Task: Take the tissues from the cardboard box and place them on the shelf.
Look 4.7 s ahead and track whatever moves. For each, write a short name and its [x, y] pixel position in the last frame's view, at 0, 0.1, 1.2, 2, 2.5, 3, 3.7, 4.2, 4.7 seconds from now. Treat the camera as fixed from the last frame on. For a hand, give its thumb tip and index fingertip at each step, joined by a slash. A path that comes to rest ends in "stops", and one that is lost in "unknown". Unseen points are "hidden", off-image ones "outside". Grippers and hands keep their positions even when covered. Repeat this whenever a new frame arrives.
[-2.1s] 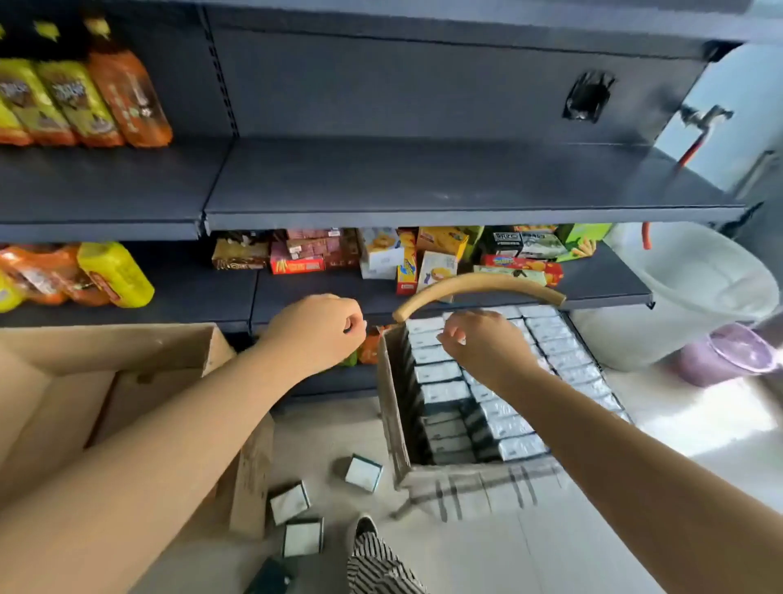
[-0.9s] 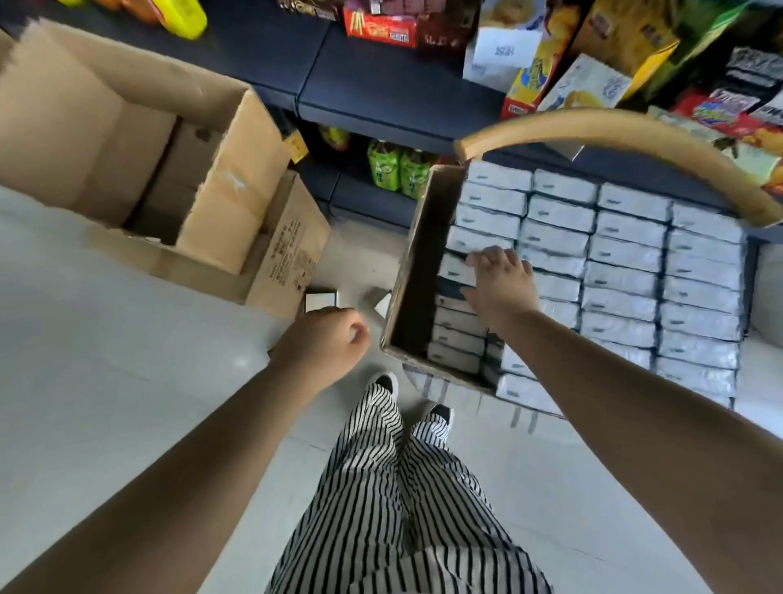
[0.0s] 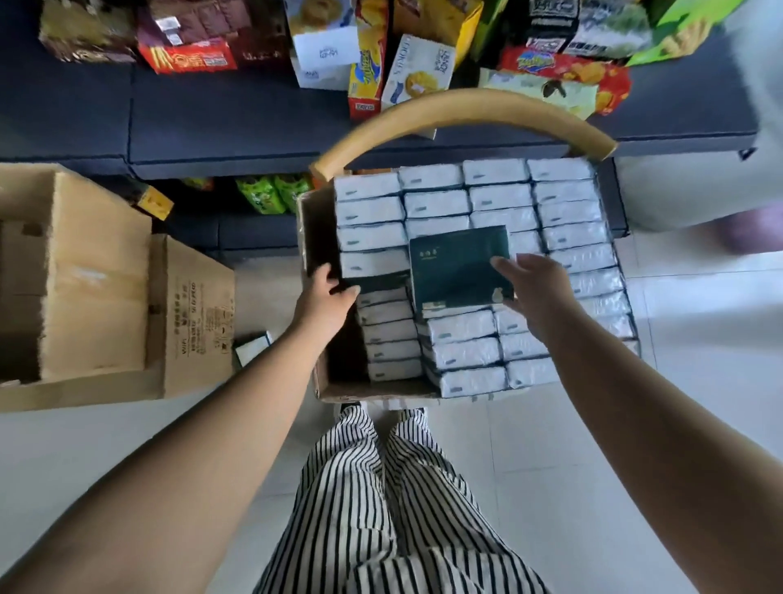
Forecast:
green tissue pack: [459, 268] [474, 268] [600, 343] [526, 171] hidden hidden hidden hidden hidden
green tissue pack: [373, 265] [376, 264] [485, 333] [309, 208] hidden hidden hidden hidden hidden
left hand: [360, 284]/[329, 262] [365, 277]/[336, 253] [494, 278]/[467, 253] [278, 187]/[240, 187] unknown
right hand: [491, 257]/[511, 278] [505, 263]/[511, 281] [630, 346]/[624, 350] [563, 131]/[547, 137] unknown

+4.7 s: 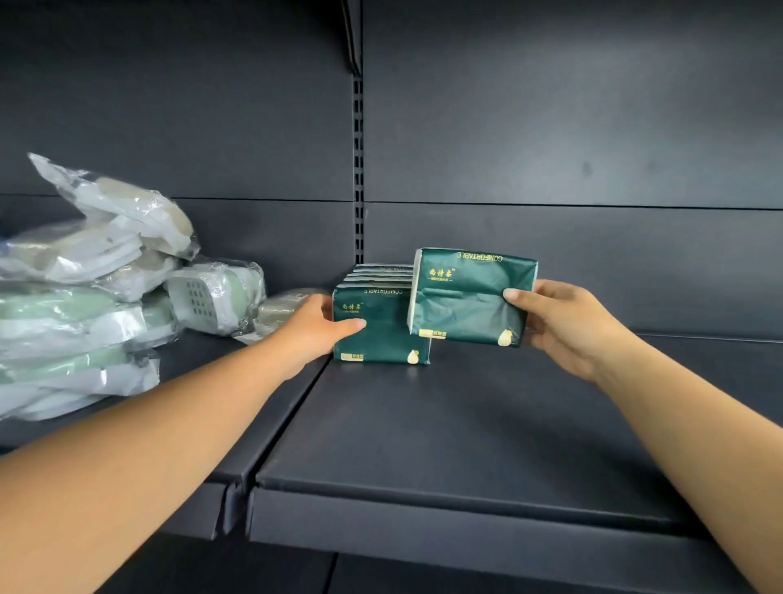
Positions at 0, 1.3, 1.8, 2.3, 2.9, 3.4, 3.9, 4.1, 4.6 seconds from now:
green tissue pack: [472, 298] [404, 405] stops
left hand: [363, 321]/[351, 308] outside/[397, 588] unknown
right hand: [501, 293]/[498, 296] outside unknown

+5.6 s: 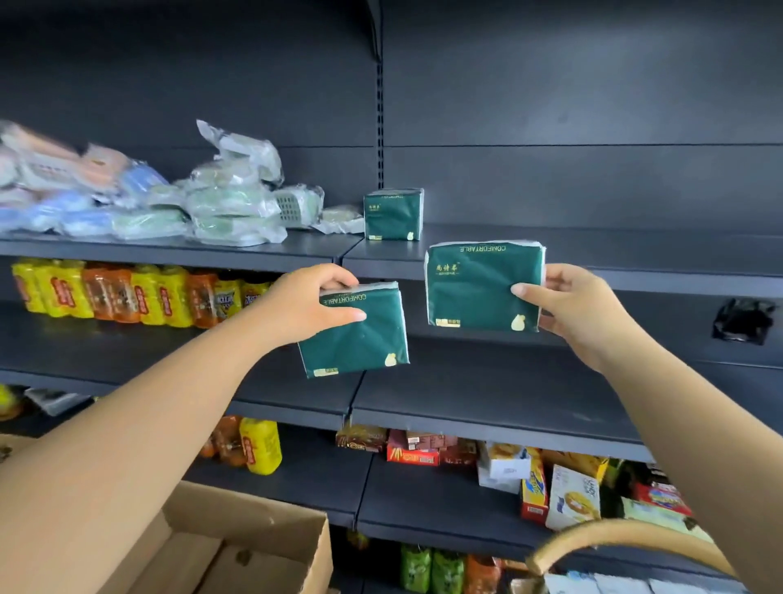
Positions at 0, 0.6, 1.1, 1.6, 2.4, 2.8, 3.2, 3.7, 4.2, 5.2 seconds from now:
green tissue pack: [483, 287] [478, 214] [447, 191] [447, 212] [387, 218] [396, 219] stops
green tissue pack: [355, 331] [375, 229] [386, 223] [388, 222] hidden hidden hidden hidden hidden hidden
green tissue pack: [569, 587] [569, 587] [569, 587] [569, 587] [569, 587] [569, 587] [569, 587] [569, 587] [566, 593] outside
left hand: [367, 310]/[363, 284] [381, 208]/[375, 196] [394, 210]/[391, 196] [396, 206]/[393, 192] [340, 200]/[342, 204] [353, 222]/[358, 225] [430, 321]/[436, 321] [521, 528]/[529, 537] outside outside
right hand: [511, 285]/[514, 275] [495, 219]/[497, 213] [466, 196]/[469, 189] [465, 218]/[466, 212] [400, 220]/[415, 218] [422, 223]/[429, 221] [490, 332]/[499, 336] [617, 578]/[624, 592] outside/[566, 557] outside

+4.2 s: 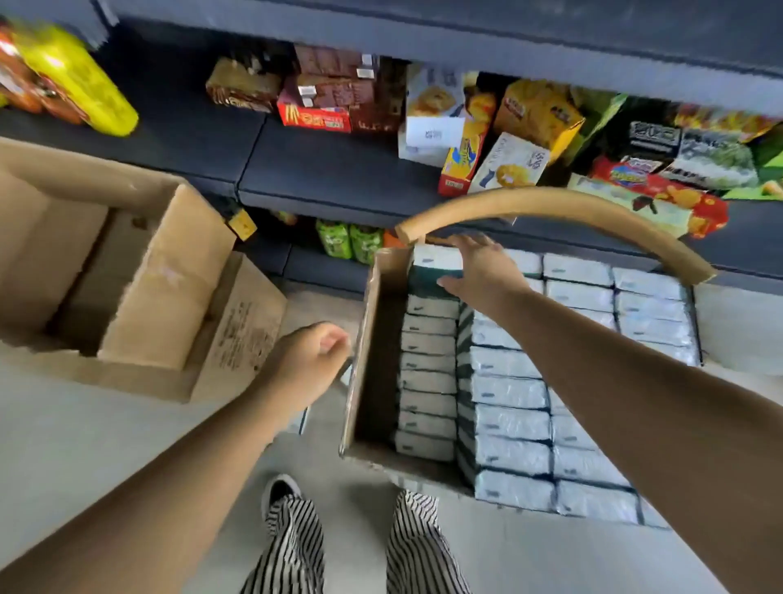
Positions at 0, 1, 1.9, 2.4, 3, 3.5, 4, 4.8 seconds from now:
green tissue pack: [437, 263] [626, 412] hidden hidden hidden hidden hidden hidden
green tissue pack: [514, 491] [512, 489] [105, 299] hidden hidden hidden hidden hidden
left hand: [347, 334]/[350, 332] [491, 502]/[485, 451] [61, 158]/[35, 40] unknown
right hand: [441, 270]/[447, 227] [639, 407]/[677, 413] unknown

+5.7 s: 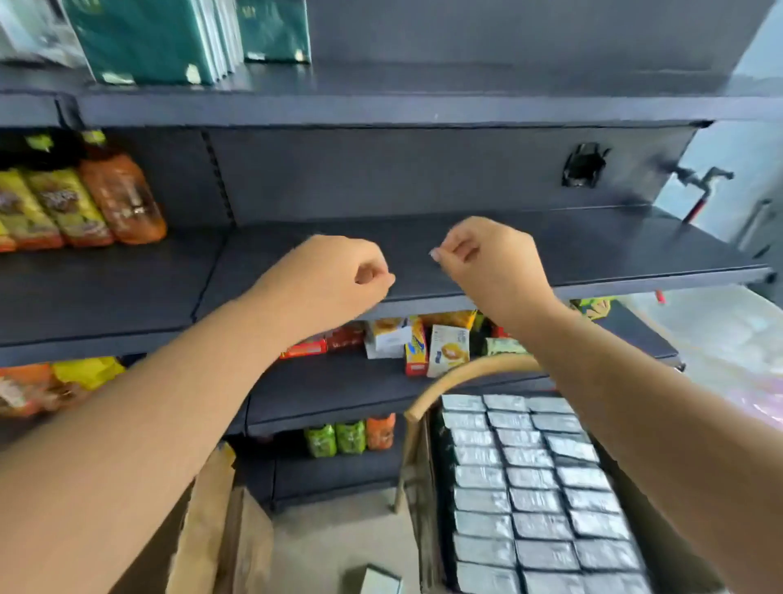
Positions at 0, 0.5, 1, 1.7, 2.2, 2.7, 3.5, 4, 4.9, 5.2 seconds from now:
green tissue pack: [487, 579] [487, 579] [487, 582] [484, 575] [548, 493] [677, 452] [571, 499] [561, 528] [635, 523] [632, 534]
green tissue pack: [485, 551] [485, 551] [485, 551] [485, 551] [485, 551] [485, 551] [485, 551] [486, 581] [497, 498] [510, 506]
left hand: [391, 269]/[387, 276] [437, 492]/[431, 503] outside outside [493, 543]/[501, 543] [639, 429]/[627, 433] [475, 529]/[475, 526] [476, 585]/[460, 563] [542, 571]/[528, 544] [511, 503]/[493, 504]
right hand: [431, 242]/[439, 249] [514, 520]/[517, 527] [498, 590]/[491, 558] [493, 577]/[481, 556] [566, 452]/[571, 471] [735, 475]/[717, 428] [585, 499]/[577, 479] [575, 529]/[570, 517] [654, 523]/[629, 512] [654, 528]/[624, 521]

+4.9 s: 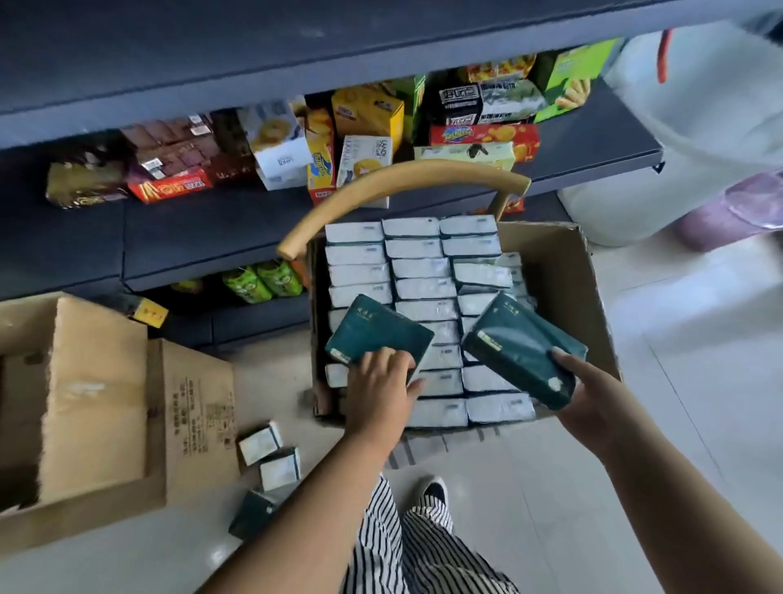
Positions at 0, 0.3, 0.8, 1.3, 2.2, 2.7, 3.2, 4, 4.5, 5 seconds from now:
green tissue pack: [524, 349] [515, 362] [498, 353] hidden hidden hidden outside outside outside outside
green tissue pack: [379, 336] [382, 345] [380, 358] hidden hidden outside outside hidden hidden hidden
left hand: [421, 399]/[405, 378] [379, 343]/[364, 344] [378, 346]/[339, 324] unknown
right hand: [543, 349]/[524, 338] [534, 358]/[517, 346] [515, 342]/[503, 334] unknown

